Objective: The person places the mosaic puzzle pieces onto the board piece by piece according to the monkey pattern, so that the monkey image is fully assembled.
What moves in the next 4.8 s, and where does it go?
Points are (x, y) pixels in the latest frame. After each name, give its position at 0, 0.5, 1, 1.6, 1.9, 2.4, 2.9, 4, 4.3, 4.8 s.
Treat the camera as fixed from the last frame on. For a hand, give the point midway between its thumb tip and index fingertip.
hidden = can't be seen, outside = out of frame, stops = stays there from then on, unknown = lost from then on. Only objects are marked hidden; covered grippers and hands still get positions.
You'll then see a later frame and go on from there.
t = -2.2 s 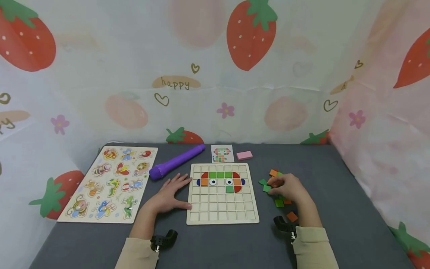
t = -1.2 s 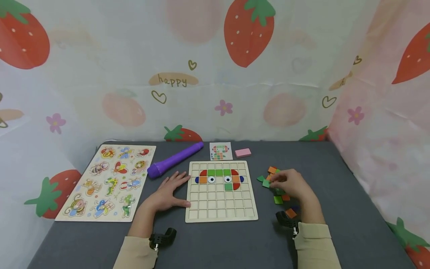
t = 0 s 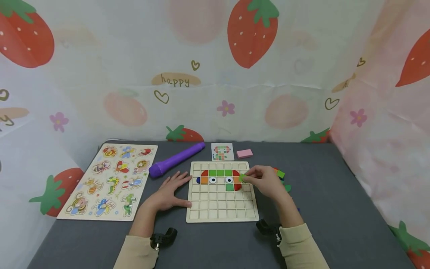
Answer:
light green square tile: (243, 178) (216, 186) (212, 188) stops
red quarter-circle tile: hidden hidden hidden hidden hidden hidden hidden (262, 163) (249, 163) (212, 183)
right hand: (239, 175) (215, 180) (211, 182) (209, 185) (215, 180) (255, 163) (269, 168) (256, 160) (244, 161) (211, 179)

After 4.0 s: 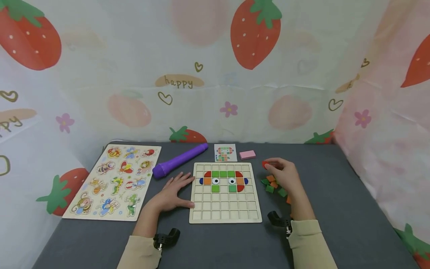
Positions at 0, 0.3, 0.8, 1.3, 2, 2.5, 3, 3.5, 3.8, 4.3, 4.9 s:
red quarter-circle tile: (265, 164) (252, 164) (215, 183) (207, 187) stops
orange square tile: (271, 178) (271, 178) (271, 178) (271, 178) (271, 178) (271, 178) (270, 178) (270, 178) (268, 177) (246, 175) (211, 191)
right hand: (259, 161) (246, 162) (214, 180) (206, 182) (205, 184) (221, 178) (260, 171) (265, 175) (262, 173) (240, 173) (210, 190)

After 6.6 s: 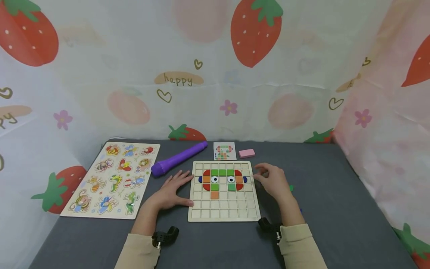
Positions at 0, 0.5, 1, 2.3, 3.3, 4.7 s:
orange square tile: (273, 183) (273, 183) (275, 181) (225, 194) stops
orange square tile: (295, 215) (295, 215) (295, 215) (295, 215) (295, 215) (289, 206)
right hand: (248, 169) (266, 179) (268, 179) (222, 189) (234, 185) (284, 201)

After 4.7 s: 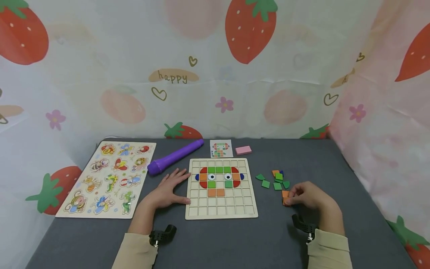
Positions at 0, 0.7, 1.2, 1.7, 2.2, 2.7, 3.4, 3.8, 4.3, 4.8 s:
orange square tile: (286, 202) (281, 187) (259, 175) (228, 191) (220, 199) stops
orange square tile: (286, 194) (286, 194) (286, 194) (286, 194) (286, 194) (286, 194) (286, 194) (286, 194) (280, 188) (280, 188)
right hand: (281, 197) (276, 184) (253, 173) (225, 186) (218, 192) (219, 195) (255, 177) (272, 176) (274, 183) (273, 184)

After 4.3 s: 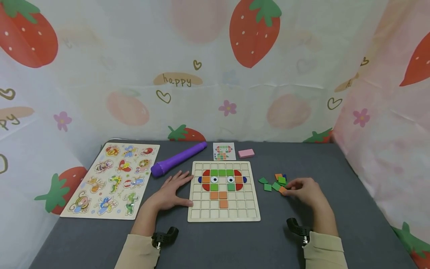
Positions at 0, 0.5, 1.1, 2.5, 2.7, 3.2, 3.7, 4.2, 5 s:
orange square tile: (283, 191) (283, 191) (256, 185) (223, 213) stops
green square tile: (267, 188) (267, 188) (267, 188) (267, 188) (267, 188) (267, 187) (268, 187) (268, 187) (248, 186)
right hand: (277, 186) (276, 187) (252, 182) (221, 206) (225, 200) (250, 183) (261, 183) (261, 185) (244, 182)

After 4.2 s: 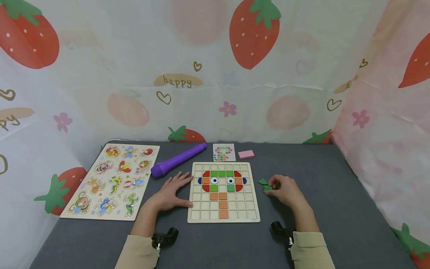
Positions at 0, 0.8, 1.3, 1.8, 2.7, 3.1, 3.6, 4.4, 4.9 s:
green square tile: (267, 188) (248, 186) (242, 189) (233, 194) (215, 203) stops
right hand: (261, 186) (244, 183) (237, 185) (229, 189) (213, 197) (211, 199) (211, 199) (231, 184) (248, 177)

